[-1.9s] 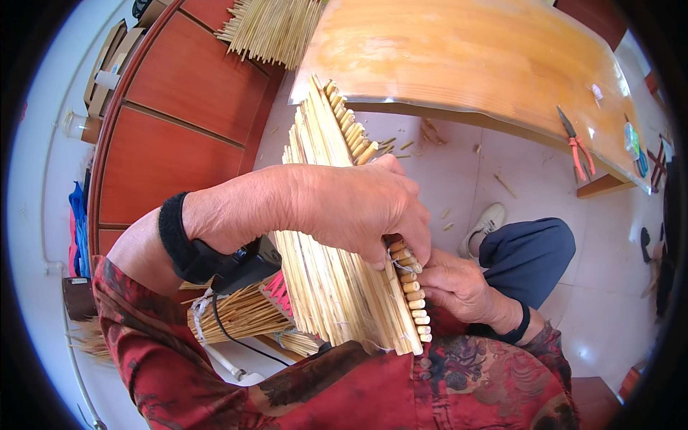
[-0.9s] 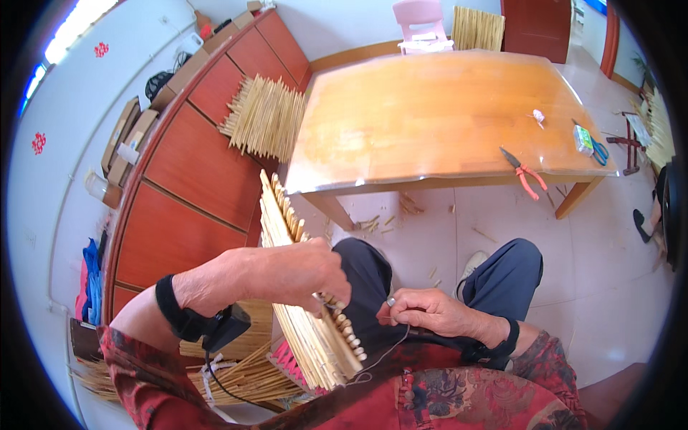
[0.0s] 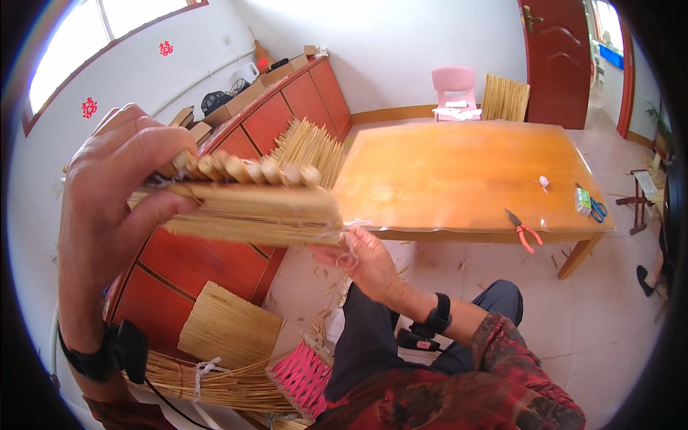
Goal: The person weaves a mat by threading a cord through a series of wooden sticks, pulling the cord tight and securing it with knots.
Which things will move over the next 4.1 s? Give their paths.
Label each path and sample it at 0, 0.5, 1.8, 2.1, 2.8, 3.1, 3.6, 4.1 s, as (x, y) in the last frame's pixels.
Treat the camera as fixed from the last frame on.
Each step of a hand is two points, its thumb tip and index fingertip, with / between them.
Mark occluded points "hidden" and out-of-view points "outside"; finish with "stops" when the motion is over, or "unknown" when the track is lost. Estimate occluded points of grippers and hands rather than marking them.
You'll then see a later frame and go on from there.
wooden stick mat: (245, 204) (379, 232) (387, 247) (384, 250) (380, 253) stops
white cord: (345, 258) (471, 272) (426, 222) (408, 265) (412, 270) stops
metal needle: hidden hidden hidden (380, 320) (393, 324) stops
left hand: (181, 199)/(184, 153) (359, 294)/(365, 290) (383, 321)/(395, 325) (383, 324)/(395, 328) stops
right hand: (351, 232)/(340, 236) (483, 220)/(474, 221) (429, 95)/(424, 97) (392, 322)/(387, 316) (401, 324)/(392, 321) (409, 326)/(398, 321) (399, 323)/(391, 320) (399, 322)/(392, 321)

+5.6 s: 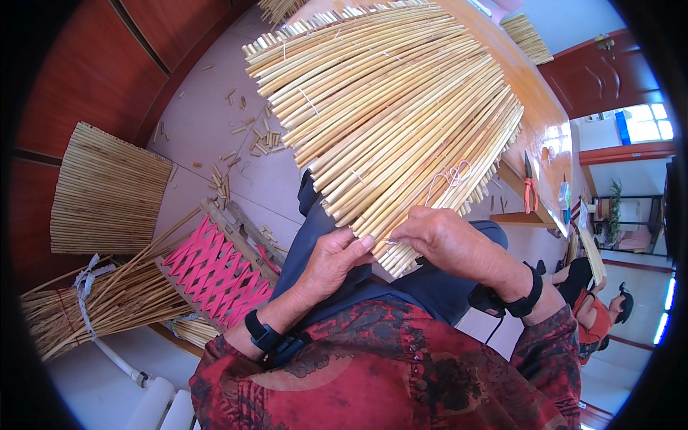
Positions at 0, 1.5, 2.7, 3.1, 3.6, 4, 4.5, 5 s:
wooden stick mat: (391, 119) (391, 114) (391, 114) (389, 112) (387, 112) (390, 114) (395, 114) (433, 108)
white cord: (450, 177) (445, 182) (445, 187) (441, 188) (444, 189) (445, 190) (450, 191) (482, 182)
left hand: (368, 236)/(379, 233) (370, 234)/(377, 238) (371, 232)/(377, 230) (369, 233)/(368, 246) (375, 244)/(372, 250) (372, 236)/(371, 258) (376, 235)/(374, 255) (403, 222)/(386, 243)
right hand: (407, 243)/(394, 237) (418, 245)/(419, 241) (413, 250)/(415, 245) (405, 252)/(408, 247) (404, 255)/(405, 248) (400, 252)/(402, 248) (380, 254)/(379, 208) (463, 251)/(475, 215)

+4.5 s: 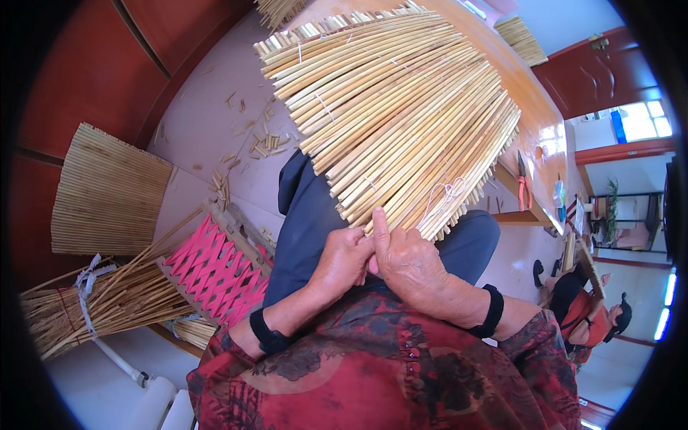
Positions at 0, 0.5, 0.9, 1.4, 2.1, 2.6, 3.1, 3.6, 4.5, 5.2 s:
wooden stick mat: (394, 120) (433, 116) (462, 93) (600, 36) (434, 38) (372, 91) (389, 91) (395, 93) (395, 71) (374, 92)
white cord: (447, 192) (477, 183) (477, 183) (477, 183) (477, 183) (477, 183) (477, 183) (477, 183) (477, 183) hidden
left hand: (378, 235)/(376, 254) (404, 221)/(388, 241) (429, 188)/(433, 199) (354, 158)/(360, 150) (368, 155)/(370, 147) (314, 167)/(319, 161) (290, 170)/(290, 182) (351, 198)/(364, 172) (357, 207)/(376, 180) (386, 187)/(404, 167)
right hand: (382, 253)/(380, 209) (460, 248)/(471, 214) (471, 219)/(485, 196) (652, 185)/(656, 176) (531, 154)/(526, 139) (447, 183)/(439, 172) (433, 193)/(414, 188) (439, 204)/(423, 198) (430, 270)/(457, 222) (432, 211)/(426, 201)

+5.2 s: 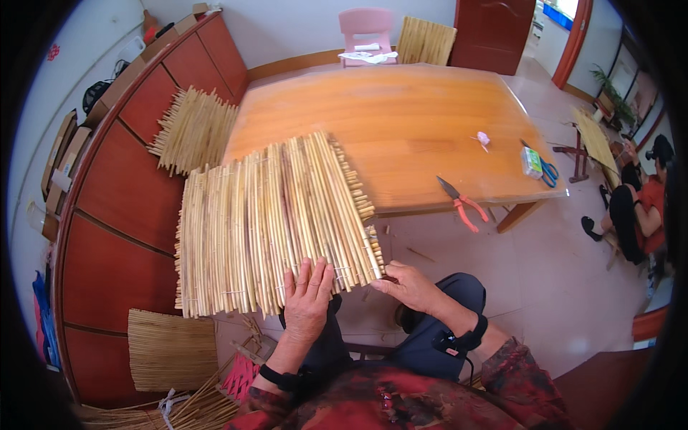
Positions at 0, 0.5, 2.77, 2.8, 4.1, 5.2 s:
wooden stick mat: (274, 226) (276, 217) (269, 226) (269, 226) (264, 225) (260, 227)
red-handled pliers: (459, 200) (461, 196) (396, 270) (396, 270) (442, 225) (456, 176)
white cord: hidden hidden hidden hidden (386, 221) (360, 257)
metal needle: hidden hidden hidden hidden (416, 185) (399, 227)
left hand: (322, 289)/(325, 267) (337, 311)/(327, 276) (401, 272)/(410, 282) (401, 272)/(411, 281) (368, 274)/(366, 252) (346, 264)/(361, 266)
right hand: (375, 287)/(375, 277) (466, 232)/(467, 220) (400, 296)/(405, 268) (399, 296)/(405, 268) (439, 250)/(448, 234) (454, 183)/(460, 173)

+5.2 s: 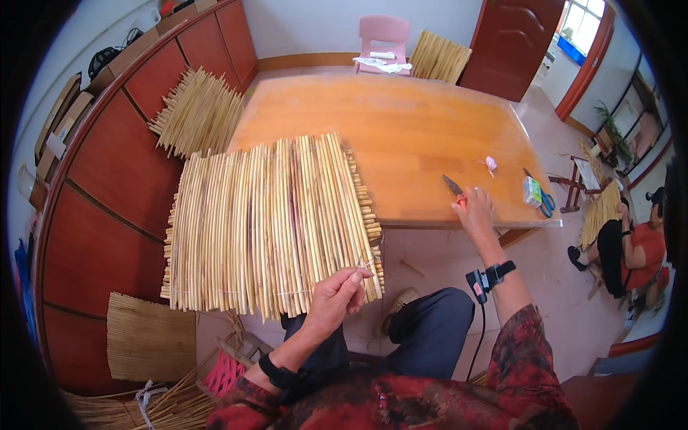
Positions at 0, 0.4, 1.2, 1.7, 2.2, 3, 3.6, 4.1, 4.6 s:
white cord: (368, 268) (390, 273) (420, 259) (386, 288) (385, 273) (368, 259) (419, 278) (382, 277) (380, 274)
metal needle: (413, 242) (405, 259) hidden hidden (386, 245) hidden hidden (381, 268) (380, 269)
left hand: (357, 274)/(370, 277) (391, 297)/(392, 275) (353, 294)/(366, 266) (359, 301)/(372, 270) (366, 303)/(372, 279) (373, 287)/(377, 268) (347, 323)/(358, 301) stops
right hand: (459, 204)/(466, 195) (407, 266)/(400, 266) (447, 218)/(449, 209) (395, 265)/(393, 271) (391, 255)/(382, 263) (377, 236)/(367, 242) (429, 254)/(420, 255) (390, 275)/(389, 272) (391, 277)/(387, 273)

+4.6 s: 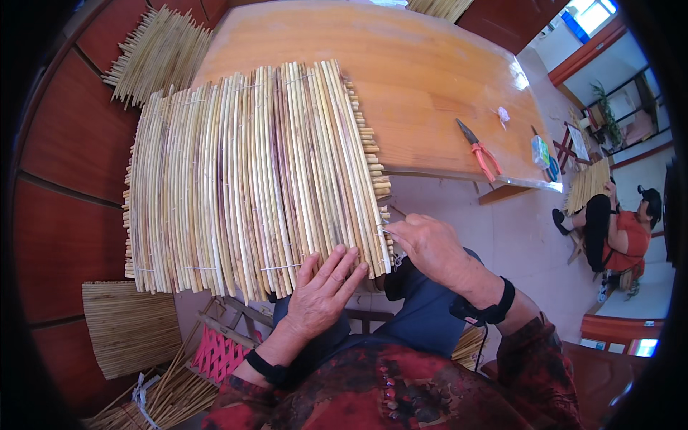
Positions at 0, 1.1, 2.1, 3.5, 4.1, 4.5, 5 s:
wooden stick mat: (254, 180) (252, 179) (243, 181) (237, 192) (244, 184) (246, 184) (250, 196)
white cord: (386, 233) (384, 233) hidden hidden hidden (372, 245) (351, 268)
left hand: (345, 287)/(362, 265) (341, 286)/(362, 267) (345, 286)/(362, 266) (376, 271)/(378, 254) (376, 272)/(377, 248) (369, 275)/(374, 250) (333, 314)/(343, 278)
right hand: (400, 237)/(394, 232) (397, 231)/(390, 231) (396, 236)/(395, 230) (384, 254)/(386, 249) (391, 249)/(391, 238) (384, 246)/(383, 236) (389, 205)/(372, 210)

